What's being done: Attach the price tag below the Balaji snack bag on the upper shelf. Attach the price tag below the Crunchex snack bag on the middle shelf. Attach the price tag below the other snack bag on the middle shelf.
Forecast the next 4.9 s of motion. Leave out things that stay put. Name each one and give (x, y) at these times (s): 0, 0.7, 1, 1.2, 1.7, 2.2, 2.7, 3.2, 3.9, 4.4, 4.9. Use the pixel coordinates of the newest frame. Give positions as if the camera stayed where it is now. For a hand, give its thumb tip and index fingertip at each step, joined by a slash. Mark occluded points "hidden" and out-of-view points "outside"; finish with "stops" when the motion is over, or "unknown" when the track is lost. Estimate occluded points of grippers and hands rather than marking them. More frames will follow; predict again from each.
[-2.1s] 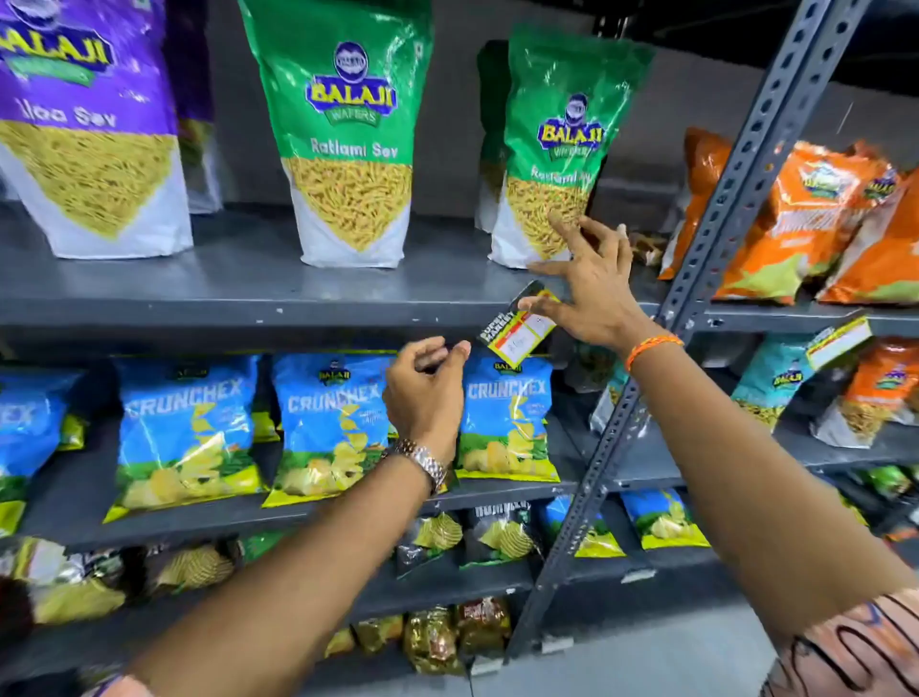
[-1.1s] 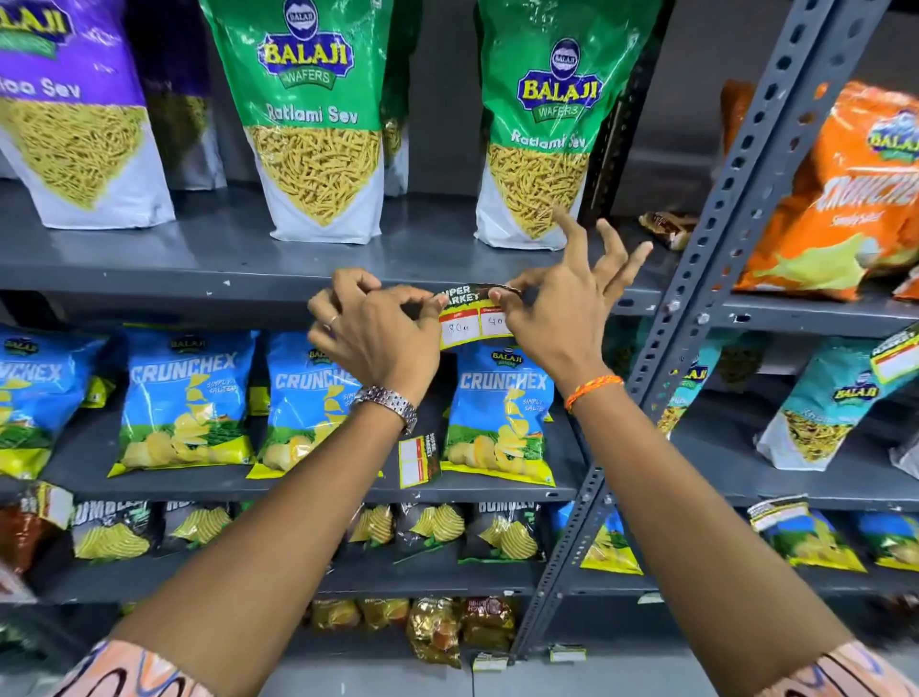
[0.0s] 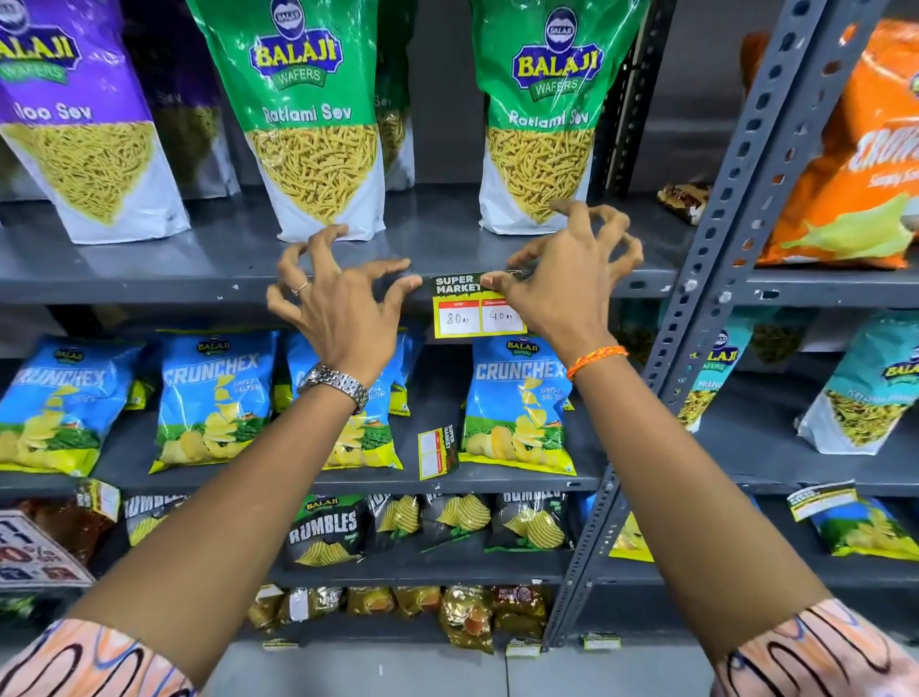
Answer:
yellow supermarket price tag: (438, 451) (438, 451) (438, 451) (435, 453) (436, 465) (444, 495) (443, 502) (446, 500) stops
left hand: (415, 273)/(397, 264) (414, 419)/(412, 403) (444, 435)/(441, 414) (450, 441)/(450, 423) (436, 433)/(432, 427) (429, 472)/(414, 473) (425, 486)/(410, 489) (423, 482)/(401, 478) (366, 514)/(377, 485) (182, 487)/(178, 468) (35, 520)/(32, 541)
right hand: (480, 275)/(514, 269) (471, 453)/(489, 468) (451, 463)/(483, 480) (447, 459)/(481, 477) (459, 454)/(469, 474) (468, 478)/(479, 482) (462, 488)/(475, 490) (469, 482)/(483, 486) (454, 482)/(475, 476) (290, 447)/(315, 433) (75, 500)/(104, 478)

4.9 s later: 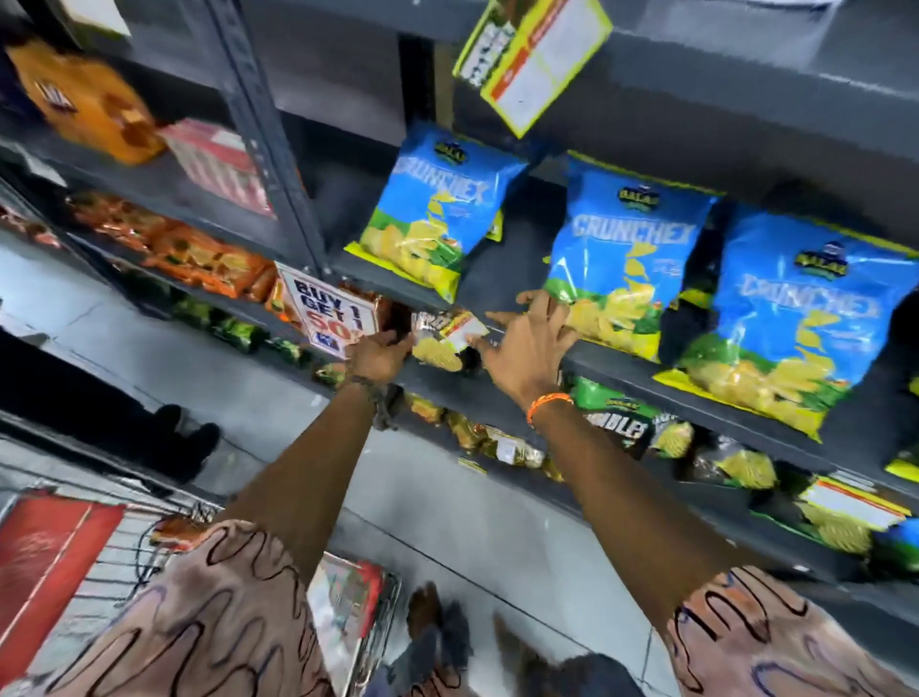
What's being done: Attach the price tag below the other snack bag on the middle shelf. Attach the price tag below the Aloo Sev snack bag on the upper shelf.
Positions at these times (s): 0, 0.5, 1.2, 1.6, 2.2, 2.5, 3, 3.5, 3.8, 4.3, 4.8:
yellow supermarket price tag: (461, 331) (449, 328) (431, 331) (433, 330) (431, 327) (425, 324) (432, 327) stops
yellow supermarket price tag: (534, 55) (534, 55) (534, 55) (534, 55) (534, 55) (534, 55) (534, 55) (534, 55) (517, 61) (506, 69) (487, 76)
left hand: (416, 336)/(399, 349) (428, 335)/(430, 335) (417, 306)/(406, 307) (419, 305)/(411, 306) (425, 301)/(409, 293) (415, 298)/(410, 291) (383, 313)/(400, 286) (447, 70)/(439, 80) (470, 77)/(474, 83) (447, 42)/(438, 37) outside
right hand: (471, 338)/(489, 322) (460, 309)/(461, 309) (475, 331)/(476, 332) (476, 336)/(483, 341) (478, 334)/(488, 337) (451, 329)/(469, 317) (461, 314)/(472, 315) outside outside outside (542, 64)/(545, 65)

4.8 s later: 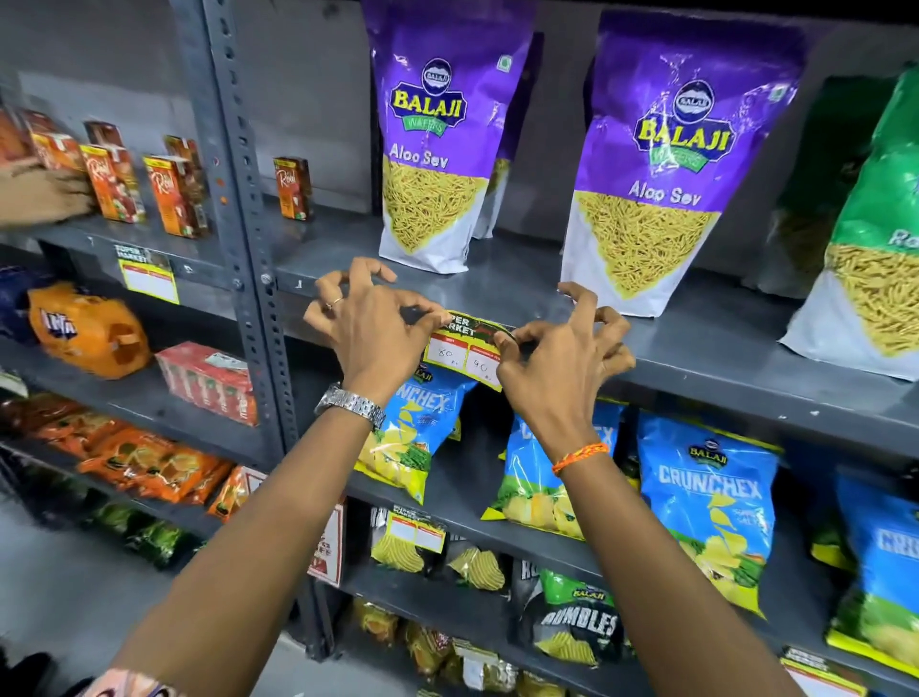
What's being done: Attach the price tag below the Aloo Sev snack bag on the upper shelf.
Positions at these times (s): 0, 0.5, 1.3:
left hand: (449, 309)/(433, 304) (452, 320)/(435, 312) (419, 306)/(414, 293)
right hand: (507, 349)/(509, 350) (509, 352)/(514, 359) (498, 331)/(523, 331)

